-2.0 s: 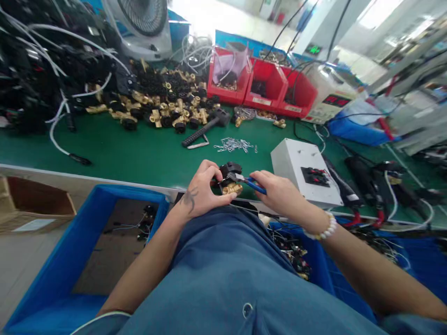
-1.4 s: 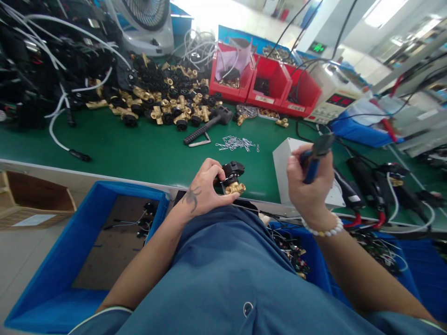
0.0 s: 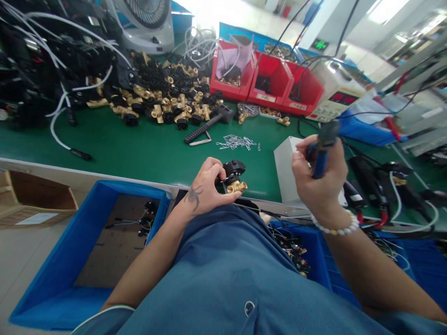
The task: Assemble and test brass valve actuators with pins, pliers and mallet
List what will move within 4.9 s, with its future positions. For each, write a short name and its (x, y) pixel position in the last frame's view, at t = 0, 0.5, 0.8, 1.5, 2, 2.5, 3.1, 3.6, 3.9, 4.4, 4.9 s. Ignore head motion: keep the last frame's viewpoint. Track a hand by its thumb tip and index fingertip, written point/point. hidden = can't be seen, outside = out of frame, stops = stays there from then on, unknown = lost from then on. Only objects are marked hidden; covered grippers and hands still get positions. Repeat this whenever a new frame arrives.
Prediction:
black actuator with brass valve and white cable: (233, 176) (233, 177) (233, 177) (233, 176) (234, 176) (233, 176) (233, 176) (246, 179) (258, 183) (253, 182) (264, 192)
blue-handled cutting pliers: (322, 152) (254, 182) (303, 163) (305, 164) (252, 183) (261, 177) (252, 184) hidden hidden hidden (287, 187)
left hand: (237, 193)/(223, 183) (237, 194)/(222, 182) (237, 194)/(223, 182) (237, 194)/(221, 183) (237, 194)/(222, 183) (237, 194)/(222, 183) (237, 194)/(222, 183) (247, 202)/(239, 188) (264, 208)/(257, 193) (251, 175)/(248, 169) (260, 177)/(259, 179)
right hand: (289, 159)/(286, 152) (266, 178)/(258, 173) (282, 164)/(276, 157) (280, 165)/(273, 157) (263, 180)/(255, 177) (267, 173)/(258, 168) (258, 186)/(250, 180) (259, 176)/(252, 159) (264, 184)/(255, 162) (260, 189)/(252, 161) (300, 148)/(301, 143)

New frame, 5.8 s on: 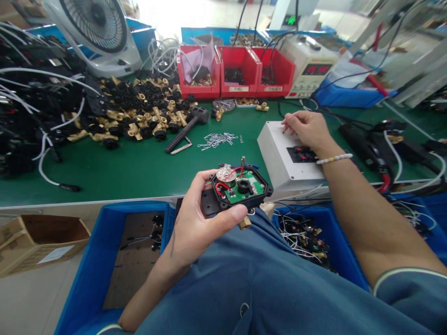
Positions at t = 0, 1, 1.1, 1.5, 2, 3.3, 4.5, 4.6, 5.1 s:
black actuator with brass valve and white cable: (236, 190) (236, 186) (235, 186) (236, 186) (235, 184) (223, 180) (227, 185) stops
left hand: (248, 203)/(230, 176) (217, 172)/(233, 169) (216, 172)/(236, 170) (215, 169)/(240, 168) (209, 168)/(232, 169) (201, 167)/(230, 178) (200, 173)/(233, 179) stops

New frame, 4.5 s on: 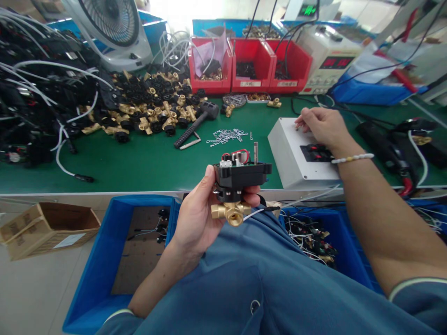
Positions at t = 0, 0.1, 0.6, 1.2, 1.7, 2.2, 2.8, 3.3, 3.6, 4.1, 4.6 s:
black actuator with brass valve and white cable: (239, 181) (239, 181) (238, 182) (235, 180) (234, 179) (218, 181) (198, 185) (234, 176) (239, 178) (239, 177) (244, 178)
left hand: (211, 169)/(246, 175) (211, 169)/(246, 175) (210, 169)/(246, 176) (211, 168)/(245, 174) (210, 167)/(239, 170) (207, 176)/(238, 165) (206, 167)/(232, 163) (218, 167)/(236, 164) (234, 171)/(224, 155) (225, 170)/(234, 164) (228, 171)/(234, 163)
right hand: (301, 113)/(296, 125) (301, 112)/(297, 125) (300, 113)/(297, 124) (300, 113)/(296, 125) (298, 113)/(295, 124) (298, 113)/(295, 124) (289, 126)/(291, 126) (296, 119)/(292, 124) stops

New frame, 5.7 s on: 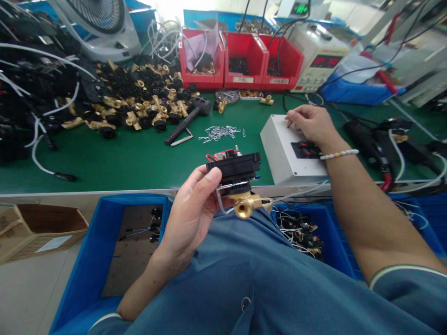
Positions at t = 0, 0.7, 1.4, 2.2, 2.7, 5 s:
black actuator with brass valve and white cable: (235, 174) (196, 168) (179, 165) (109, 213) (116, 240) hidden
left hand: (218, 165)/(228, 163) (188, 158)/(182, 152) (184, 187)/(191, 195) (51, 252)/(54, 255) (103, 238)/(102, 239) outside
right hand: (287, 114)/(285, 120) (265, 183)/(259, 183) (246, 198)/(243, 197) (239, 214)/(245, 209) (245, 211)/(248, 208) (242, 201)/(238, 201)

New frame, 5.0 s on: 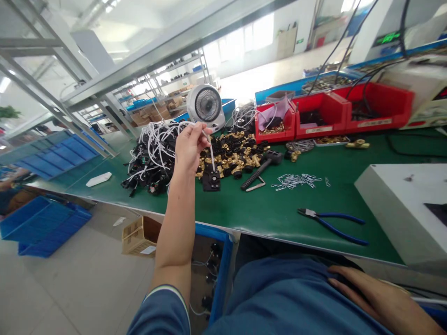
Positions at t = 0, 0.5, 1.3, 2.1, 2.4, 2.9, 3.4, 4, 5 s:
black open actuator with white cable: (211, 179) (288, 210) (296, 215) (305, 218) (306, 219) (309, 221) (286, 212) (269, 204) (329, 256)
white test lead with black connector: hidden outside (399, 295) (386, 298) (383, 298) (405, 304) (381, 326) (387, 293) hidden
left hand: (199, 124)/(203, 128) (239, 120)/(241, 115) (349, 282)/(347, 271) (354, 278)/(340, 311) (354, 275)/(347, 315) (354, 276)/(342, 318) (353, 296)/(330, 302) (258, 204)/(262, 211) (318, 281)/(290, 222)
right hand: (336, 275)/(326, 273) (340, 275)/(328, 266) (427, 310)/(401, 282) (425, 313)/(397, 289) (425, 314)/(393, 288) (427, 309)/(405, 282) (395, 303)/(380, 291) (407, 180)/(398, 177) (353, 295)/(328, 222)

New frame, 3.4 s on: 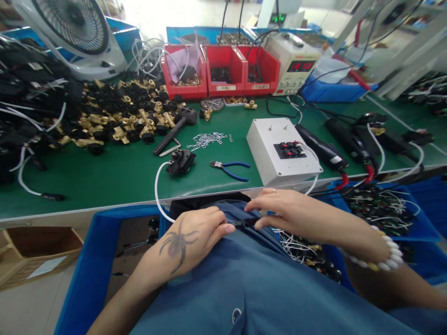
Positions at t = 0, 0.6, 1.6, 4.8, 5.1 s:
black open actuator with white cable: (181, 163) (182, 161) (195, 193) (190, 168) (190, 168)
brass valve with black collar: hidden hidden hidden (131, 184) (150, 177)
white test lead with black connector: (253, 222) (257, 203) hidden hidden hidden
left hand: (230, 216)/(219, 226) (172, 164)/(178, 171) (196, 218)/(174, 170) (135, 181)/(127, 179) (154, 177)/(148, 169)
right hand: (253, 208)/(248, 205) (270, 126)/(267, 125) (214, 219)/(210, 163) outside (162, 241)/(167, 246)

